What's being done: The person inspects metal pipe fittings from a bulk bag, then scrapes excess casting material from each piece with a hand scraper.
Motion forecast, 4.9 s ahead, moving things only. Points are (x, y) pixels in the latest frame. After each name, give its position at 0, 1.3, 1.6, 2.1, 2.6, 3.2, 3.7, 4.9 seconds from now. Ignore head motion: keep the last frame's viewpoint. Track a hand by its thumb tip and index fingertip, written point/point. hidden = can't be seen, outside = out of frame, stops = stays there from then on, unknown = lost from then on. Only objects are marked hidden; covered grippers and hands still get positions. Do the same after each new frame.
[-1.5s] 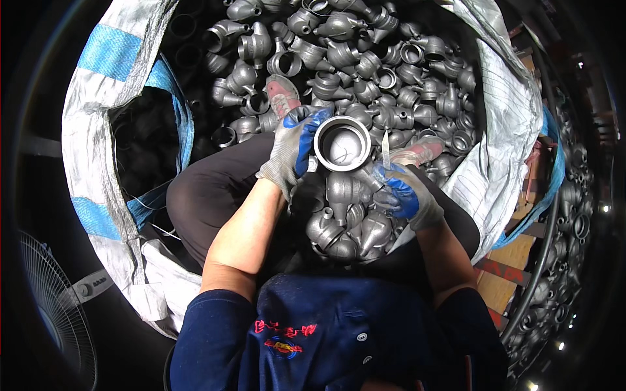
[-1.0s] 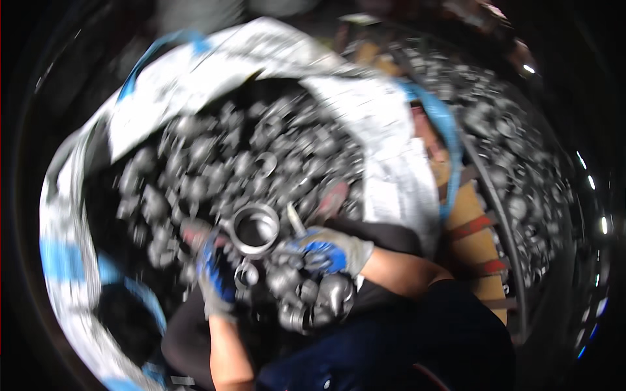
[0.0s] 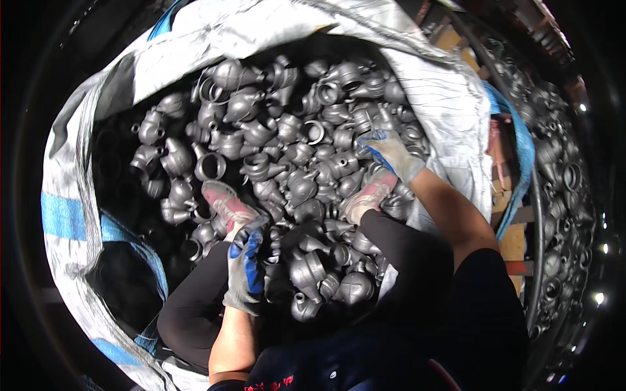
flat metal hand scraper: hidden (299, 206) (356, 195) (346, 260) (347, 247) (337, 272) (352, 238) (345, 232)
gray cast metal pipe fitting: hidden (292, 269) (277, 242) (265, 241) (269, 235) (264, 246) (275, 234) (301, 228)
left hand: (258, 231)/(266, 221) (269, 214)/(307, 208) (246, 224)/(264, 218) (230, 224)/(259, 206) (228, 221)/(270, 199) (231, 226)/(248, 212) (233, 223)/(237, 195) (266, 250)/(264, 213)
right hand: (360, 141)/(361, 139) (307, 254)/(287, 235) (327, 233)/(321, 219) (308, 284)/(304, 251) (309, 266)/(301, 231) (313, 296)/(301, 273) (333, 255)/(319, 244) (347, 224)/(325, 232)

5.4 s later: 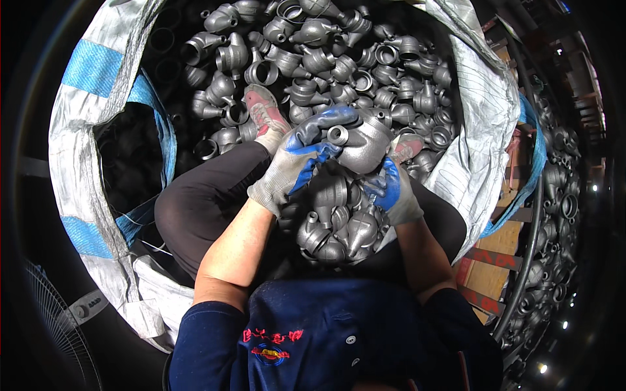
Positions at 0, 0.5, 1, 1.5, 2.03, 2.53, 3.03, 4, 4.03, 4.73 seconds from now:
flat metal hand scraper: (393, 150) (388, 148) (396, 148) (399, 149) (393, 149) (375, 163) (445, 138) hidden hidden hidden
gray cast metal pipe fitting: (363, 143) (344, 134) (344, 136) (342, 143) (337, 151) (330, 156) (329, 180) (132, 311) (131, 334) hidden
left hand: (341, 144)/(347, 113) (322, 129)/(325, 94) (320, 122)/(318, 95) (321, 127)/(322, 101) (316, 126)/(318, 103) (313, 116)/(324, 98) (332, 148)/(335, 109) (114, 296)/(86, 259) (120, 324)/(90, 292) (184, 350)/(184, 348)
right hand: (387, 152)/(373, 155) (378, 158)/(366, 166) (388, 153)/(366, 151) (385, 156)/(380, 162) (371, 186)/(372, 159) (352, 187)/(353, 165) (412, 131)/(380, 128) (400, 117)/(389, 111) (398, 122)/(390, 117) (378, 155)/(373, 156)

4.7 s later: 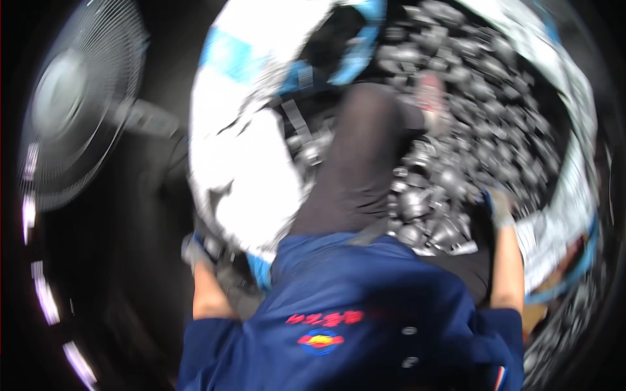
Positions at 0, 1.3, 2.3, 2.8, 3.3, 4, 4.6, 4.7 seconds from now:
flat metal hand scraper: hidden hidden (534, 150) (549, 160) (505, 169) (523, 172) (508, 170) (503, 167)
gray cast metal pipe fitting: hidden hidden (506, 149) (493, 145) (478, 122) (483, 127) (476, 122) (475, 122)
left hand: (197, 231)/(198, 230) (467, 122)/(466, 118) (491, 157)/(491, 117) (490, 130)/(499, 126) (466, 93)/(486, 104) (468, 104)/(489, 118) (462, 91)/(483, 102) (462, 89)/(483, 101)
right hand: (483, 188)/(478, 187) (488, 165)/(491, 172) (521, 155)/(520, 152) (532, 156)/(524, 148) (486, 166)/(478, 157) (500, 172)/(492, 153) (485, 181)/(477, 168) (479, 184)/(474, 170)

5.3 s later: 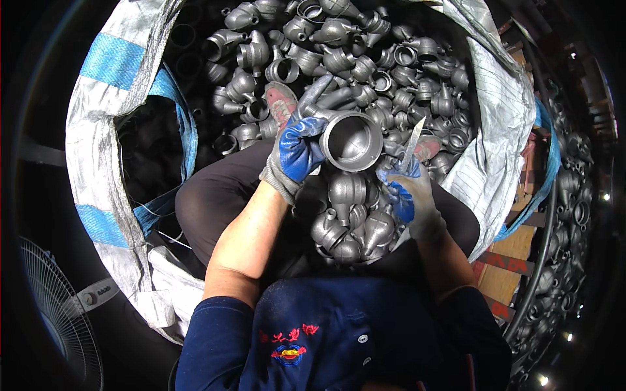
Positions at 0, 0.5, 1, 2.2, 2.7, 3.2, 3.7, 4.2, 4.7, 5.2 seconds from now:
flat metal hand scraper: (412, 147) (414, 143) (418, 141) (421, 140) (411, 140) (430, 146) hidden hidden hidden (432, 111)
gray cast metal pipe fitting: (352, 142) (355, 130) (361, 129) (371, 130) (355, 141) (391, 131) (604, 156) hidden hidden hidden
gray cast metal pipe fitting: hidden hidden hidden hidden hidden hidden hidden (381, 119) (380, 118) (391, 140)
left hand: (322, 122)/(333, 95) (326, 112)/(331, 85) (332, 116)/(335, 88) (344, 131)/(348, 94) (326, 142)/(330, 120) (325, 123)/(336, 131) (358, 112)/(365, 114) (325, 108)/(336, 107) (324, 110)/(332, 110) (372, 154)/(376, 133)
right hand: (389, 172)/(387, 151) (400, 159)/(390, 154) (417, 150)/(394, 156) (414, 151)/(403, 159) (405, 155)/(392, 161) (428, 172)/(407, 154) (605, 166)/(602, 159) (393, 127)/(401, 127) (384, 125)/(387, 129) (422, 148)/(407, 123)

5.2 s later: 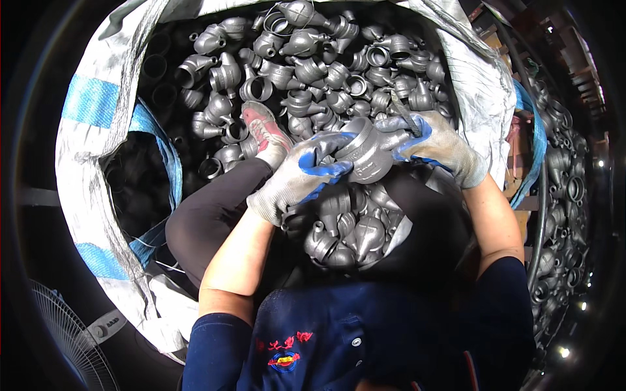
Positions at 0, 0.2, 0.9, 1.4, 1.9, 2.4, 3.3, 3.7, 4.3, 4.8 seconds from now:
flat metal hand scraper: (404, 113) (419, 97) (426, 88) (413, 120) (436, 167) (435, 156) hidden hidden hidden hidden
gray cast metal pipe fitting: (365, 150) (359, 159) (352, 160) (344, 160) (364, 226) (351, 251) (353, 232) stops
gray cast metal pipe fitting: hidden hidden hidden hidden hidden hidden hidden hidden (404, 89) (398, 109)
left hand: (348, 165)/(350, 143) (344, 168)/(346, 152) (344, 167)/(345, 153) (334, 162)/(338, 149) (371, 230)/(369, 216) (364, 243)/(364, 219) (340, 206)/(345, 181) (337, 204)/(342, 179) (340, 209)/(343, 185) (328, 148)/(339, 143)
right hand: (397, 152)/(381, 129) (402, 133)/(392, 119) (396, 105)/(381, 110) (367, 129)/(367, 114) (428, 157)/(419, 155) (412, 160)/(409, 150) (418, 94)/(421, 85) (419, 88)/(420, 82) (411, 95)/(414, 86) (422, 103)/(424, 93)

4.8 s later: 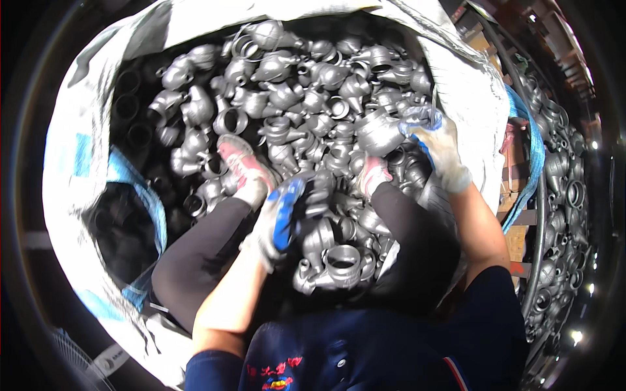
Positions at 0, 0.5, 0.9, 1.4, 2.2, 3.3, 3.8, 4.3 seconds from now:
flat metal hand scraper: hidden hidden (374, 162) (349, 189) (367, 181) (374, 193) (384, 179) (395, 173)
gray cast metal pipe fitting: (379, 133) (297, 180) (292, 175) (297, 194) (307, 198) (302, 199) (308, 188) (310, 197)
left hand: (304, 187)/(317, 179) (276, 164)/(299, 151) (257, 157)/(287, 146) (253, 165)/(255, 128) (266, 176)/(268, 137) (286, 181)/(313, 177) (282, 179)/(308, 173) (309, 199)/(322, 184)
right hand: (405, 124)/(408, 113) (308, 212)/(320, 181) (354, 174)/(341, 183) (334, 236)/(324, 226) (347, 221)/(334, 194) (348, 220)/(333, 196) (352, 197)/(346, 179) (324, 226)/(332, 193)

